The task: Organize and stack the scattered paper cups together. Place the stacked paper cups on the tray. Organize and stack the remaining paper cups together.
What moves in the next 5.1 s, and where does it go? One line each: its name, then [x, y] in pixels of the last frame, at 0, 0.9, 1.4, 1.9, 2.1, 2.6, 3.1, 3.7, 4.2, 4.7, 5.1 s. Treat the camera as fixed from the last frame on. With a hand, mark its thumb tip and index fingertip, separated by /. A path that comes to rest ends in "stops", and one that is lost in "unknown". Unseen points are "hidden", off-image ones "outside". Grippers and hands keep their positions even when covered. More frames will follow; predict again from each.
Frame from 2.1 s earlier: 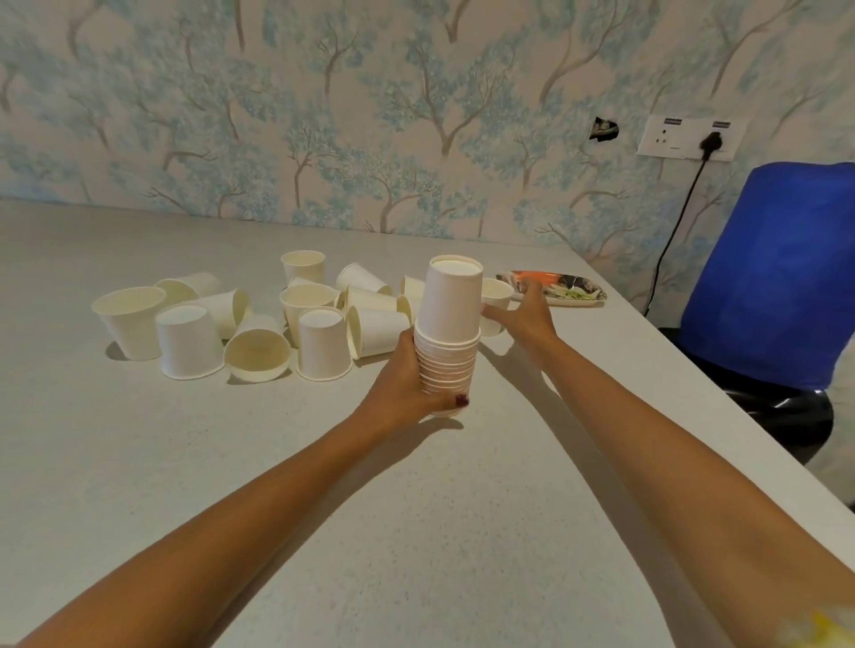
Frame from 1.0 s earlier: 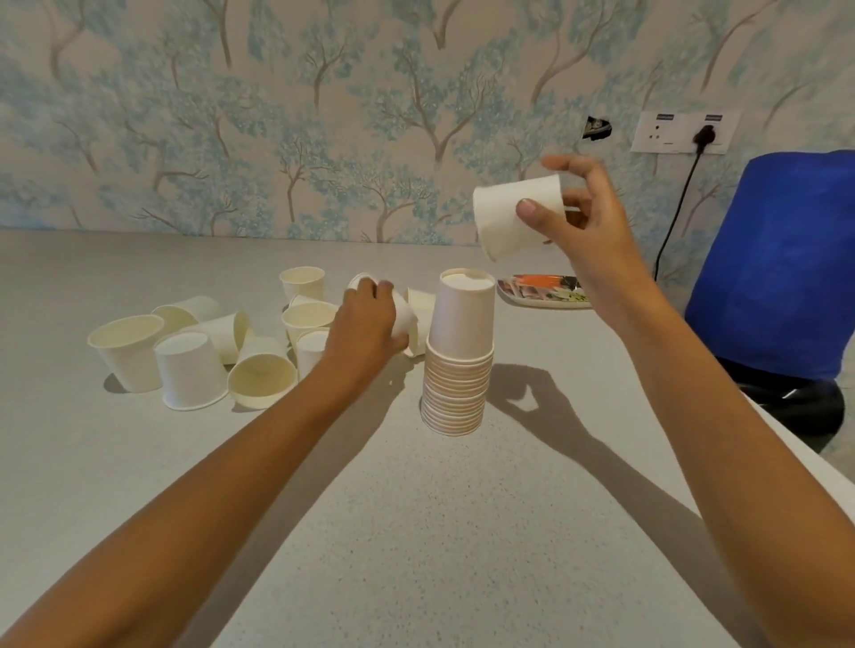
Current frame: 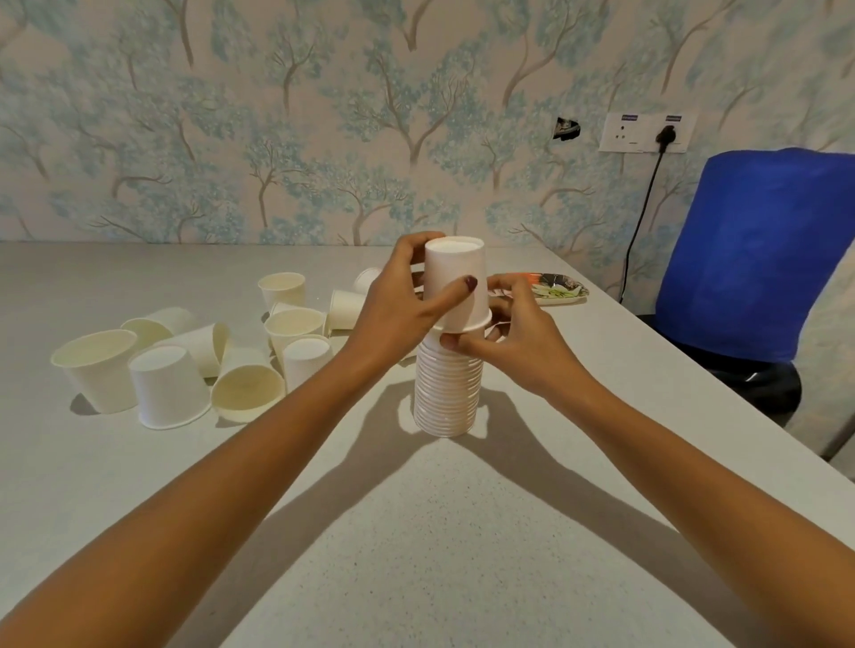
tall stack of paper cups: [448, 374] [462, 348] [540, 285] [548, 226] [537, 224] [518, 238] [512, 244] stops
white paper cup: [456, 283] [465, 303] hidden hidden hidden hidden hidden hidden hidden hidden hidden
white paper cup: [410, 336] [410, 336] [410, 336] [410, 336] [410, 336] [410, 336] [410, 336] [412, 337] [419, 339] [425, 364] [419, 396]
white paper cup: [307, 361] [307, 361] [307, 361] [307, 361] [307, 361] [307, 361] [307, 361] [307, 361] [317, 363] [324, 368] [341, 332]
left hand: [470, 276]/[442, 233] [418, 328]/[436, 320] [467, 353]/[471, 344] [501, 353]/[487, 328] [502, 352]/[488, 326] [503, 352]/[489, 325] [502, 352]/[489, 329] [400, 345]/[406, 335] [342, 353]/[288, 323] [334, 353]/[305, 324] [323, 296]/[302, 286]
right hand: [442, 339]/[480, 280] [428, 410]/[475, 320] [493, 347]/[551, 280] [506, 273]/[560, 233] [502, 267]/[549, 231] [487, 277]/[531, 247] [491, 272]/[535, 227] [422, 355]/[405, 313] [431, 361]/[416, 311] [429, 390]/[424, 339] [404, 383]/[427, 306]

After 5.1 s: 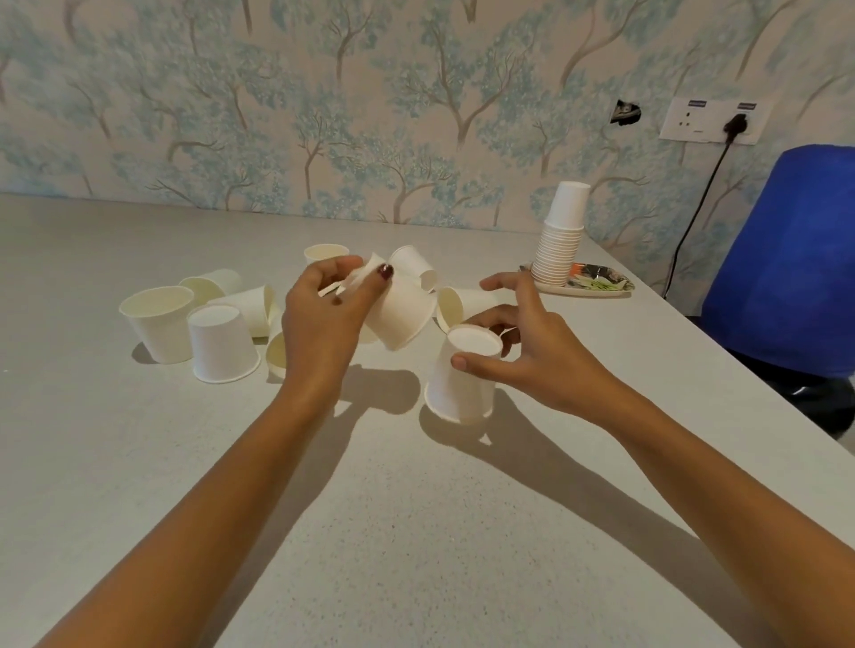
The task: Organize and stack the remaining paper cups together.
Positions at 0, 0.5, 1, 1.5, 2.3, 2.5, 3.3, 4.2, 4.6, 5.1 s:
white paper cup: [464, 374] [440, 426] hidden hidden hidden hidden hidden hidden hidden hidden
white paper cup: [393, 303] [445, 364] [441, 401] [441, 401] [441, 401] [441, 401] hidden hidden hidden hidden
white paper cup: [353, 297] [353, 297] [353, 297] [361, 308] [471, 251] [492, 284] [435, 422] hidden hidden hidden
white paper cup: [277, 354] [277, 354] [277, 354] [307, 351] [322, 261] [347, 232] [437, 356] [437, 391] stops
white paper cup: [464, 307] [464, 307] [464, 307] [464, 307] [464, 307] [464, 307] [464, 307] [446, 293] [443, 295] [472, 256]
white paper cup: [222, 343] [222, 343] [222, 343] [222, 343] [222, 343] [222, 343] [222, 343] [227, 328] [217, 329] [230, 328]
left hand: [378, 267]/[356, 256] [465, 347]/[443, 301] [429, 327]/[425, 311] [316, 313]/[251, 300] [340, 262]/[319, 256] [366, 230]/[340, 218] [467, 378]/[431, 308] [242, 310]/[215, 268] [238, 321]/[180, 299] [250, 333]/[203, 313]
right hand: [452, 359]/[479, 285] [469, 396]/[471, 325] [466, 312]/[461, 289] [359, 322]/[362, 290] [452, 247]/[488, 211] [462, 296]/[478, 220] [459, 425]/[462, 345] [442, 316]/[457, 268] [432, 320]/[457, 284] [478, 237]/[473, 222]

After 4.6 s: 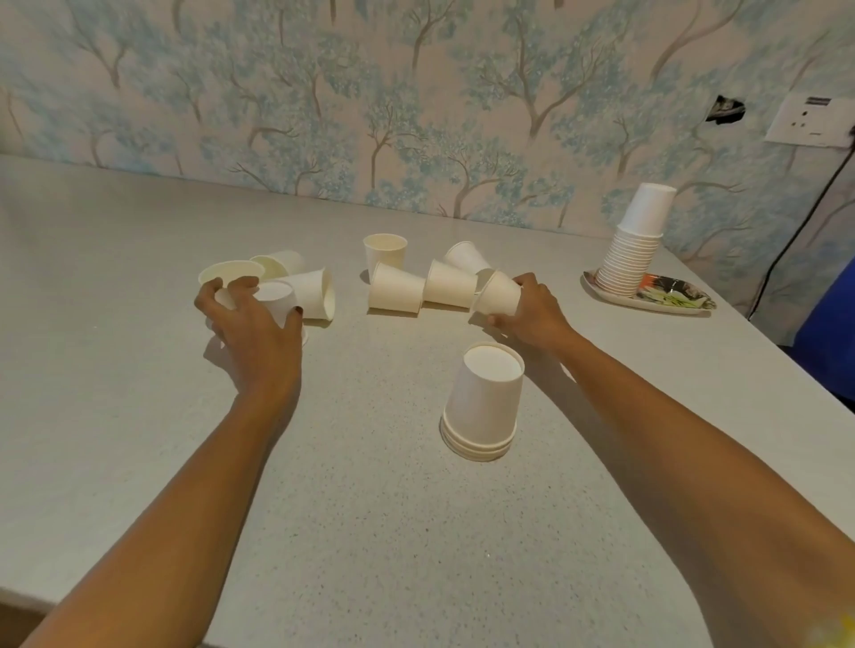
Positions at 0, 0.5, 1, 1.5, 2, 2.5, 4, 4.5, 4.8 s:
white paper cup: [498, 295] [542, 256] [502, 361] [482, 409] hidden hidden hidden hidden hidden
white paper cup: [277, 307] [289, 309] [346, 261] [499, 332] [493, 387] [494, 390] [494, 390] [494, 390] hidden
white paper cup: [227, 285] [217, 297] [241, 335] [241, 335] [241, 335] [241, 335] [281, 273] [402, 193] [481, 246]
white paper cup: [395, 289] [395, 289] [395, 289] [395, 289] [395, 289] [395, 289] [414, 228] [515, 282] [495, 358]
left hand: [296, 302]/[246, 276] [306, 315]/[266, 292] [362, 257]/[306, 235] [517, 330]/[468, 256] [507, 396]/[483, 327] [255, 302]/[202, 271] [298, 262]/[277, 257] [414, 185]/[393, 168] [506, 243]/[466, 200]
right hand: [485, 320]/[515, 285] [549, 236]/[544, 219] [489, 373]/[504, 287] [496, 429]/[497, 355] [519, 382]/[502, 346] [487, 321]/[476, 298] [419, 234]/[439, 212] [511, 276]/[525, 205] [474, 354]/[482, 300]

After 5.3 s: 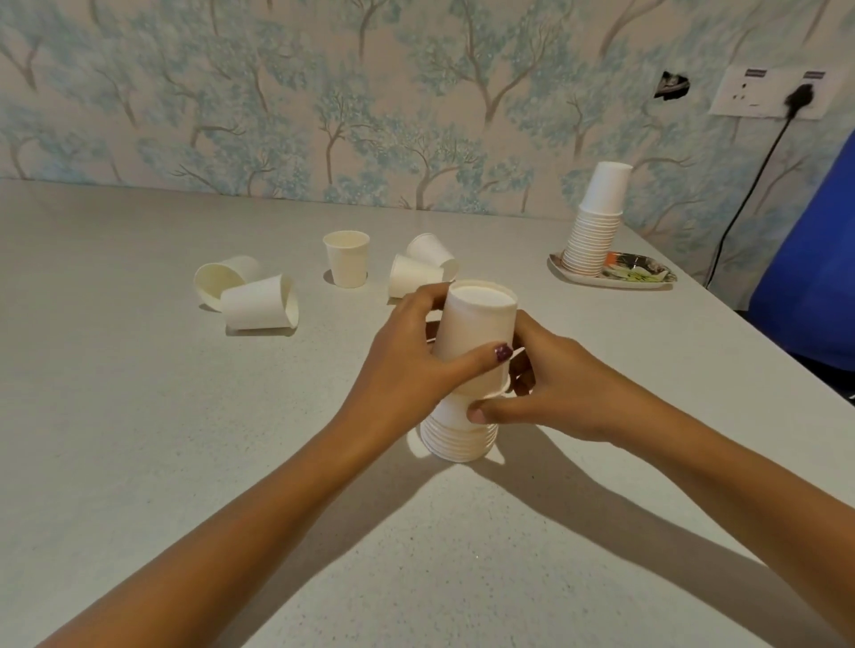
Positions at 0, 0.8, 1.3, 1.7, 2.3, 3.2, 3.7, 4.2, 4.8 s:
white paper cup: [474, 338] [471, 375] [471, 375] [471, 375] [471, 375] hidden hidden hidden hidden
white paper cup: [261, 305] [261, 305] [272, 303] [299, 287] [348, 228] [461, 295] [467, 378] [440, 351] [359, 314]
white paper cup: [414, 277] [414, 277] [407, 280] [413, 281] [486, 207] [459, 387] hidden hidden hidden
white paper cup: [433, 253] [433, 253] [433, 253] [433, 253] [433, 253] [433, 253] [433, 253] [433, 253] [413, 258]
short stack of paper cups: [465, 394] [465, 394] [465, 394] [465, 394] [465, 394] [465, 394] [465, 394] [439, 375] [362, 337]
left hand: [506, 344]/[467, 281] [361, 310]/[314, 243] [280, 337]/[254, 276] [321, 309]/[273, 263] [319, 212]/[316, 200] [477, 247]/[480, 200] [504, 360]/[509, 303] [473, 393]/[422, 314] [386, 347]/[335, 303]
right hand: [466, 408]/[472, 317] [442, 294]/[441, 254] [413, 299]/[420, 258] [417, 289]/[435, 250] [517, 148]/[518, 150] [445, 409]/[486, 326] [489, 414]/[489, 361] [463, 284]/[467, 259] [394, 291]/[428, 255]

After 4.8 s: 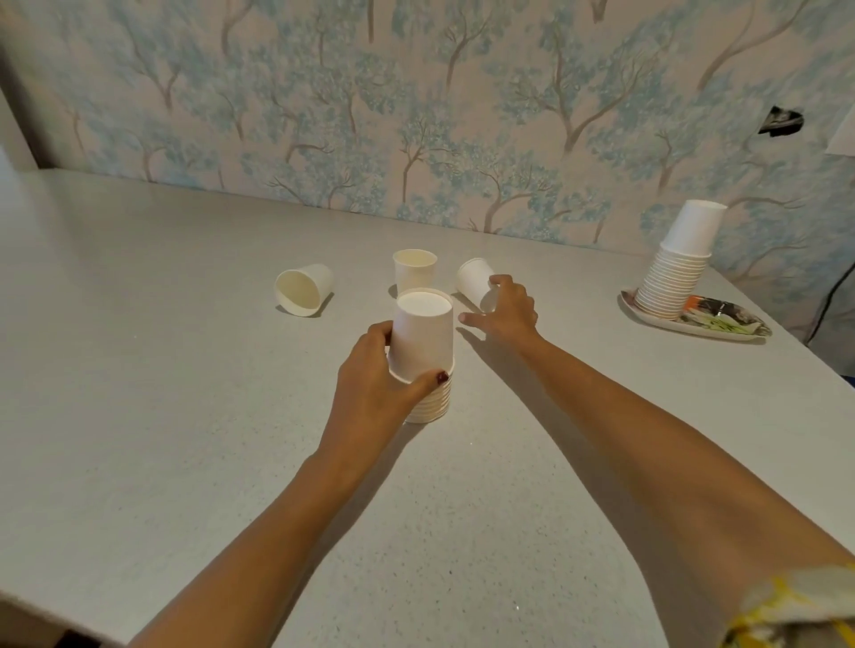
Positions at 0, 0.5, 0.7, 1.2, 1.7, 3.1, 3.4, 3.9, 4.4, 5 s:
white paper cup: [480, 283] [469, 277] [474, 271] [446, 241] [422, 328] [423, 331] [423, 331] [423, 331] [423, 331] hidden
white paper cup: [414, 270] [414, 270] [414, 270] [414, 270] [414, 270] [422, 271] [459, 266] [516, 226] [484, 237] [422, 323]
white paper cup: [305, 290] [305, 290] [305, 290] [305, 290] [305, 290] [319, 286] [322, 284] [352, 244] [345, 229] [341, 222]
left hand: [445, 370]/[400, 321] [441, 369]/[398, 323] [442, 370]/[399, 323] [441, 374]/[402, 324] [426, 375]/[389, 314] [335, 287]/[299, 275] [337, 296]/[293, 283] [376, 247]/[341, 244] [366, 229]/[332, 219] [365, 223]/[328, 206]
right hand: [456, 313]/[493, 280] [477, 291]/[499, 260] [486, 267]/[516, 247] [482, 209]/[466, 188] [419, 314]/[411, 283] [409, 280]/[444, 257] [443, 267]/[477, 255] [501, 233]/[545, 220] [489, 186]/[480, 155] [391, 332]/[436, 273]

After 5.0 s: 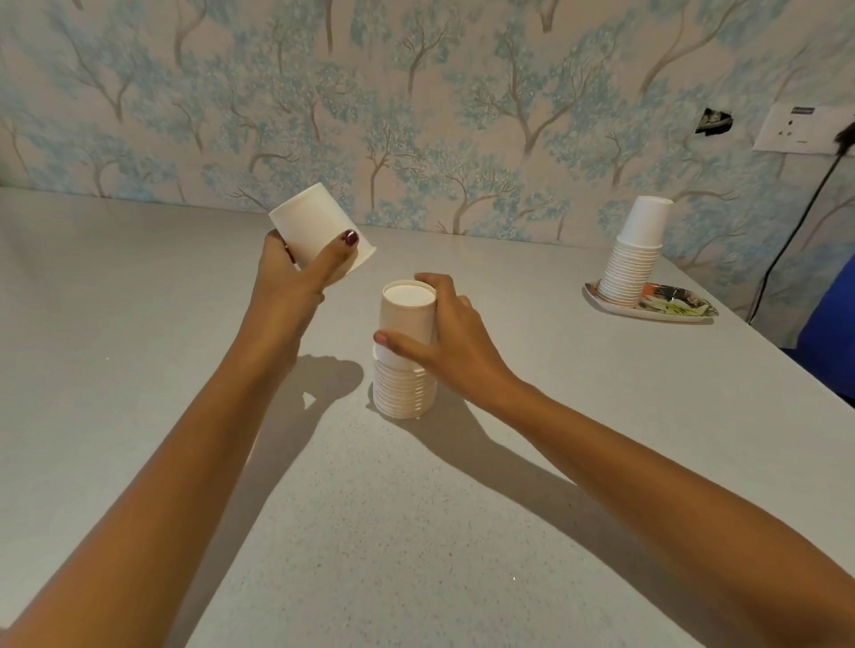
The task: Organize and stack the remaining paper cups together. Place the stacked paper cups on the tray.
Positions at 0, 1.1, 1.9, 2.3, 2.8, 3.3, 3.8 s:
white paper cup: [322, 233] [410, 322] hidden hidden hidden hidden hidden
short stack of paper cups: [405, 354] [407, 351] [453, 312] [549, 307] [673, 306] [765, 297] [739, 266]
left hand: [345, 232]/[307, 217] [432, 356]/[395, 307] [403, 294]/[427, 287] [475, 325]/[465, 305] [569, 345]/[535, 311] [665, 362]/[626, 328] [665, 387]/[626, 350]
right hand: [376, 335]/[415, 277] [389, 413]/[419, 358] [420, 381]/[464, 330] [501, 365]/[556, 326] [610, 358]/[677, 327] [709, 346]/[766, 316] [692, 310]/[736, 293]

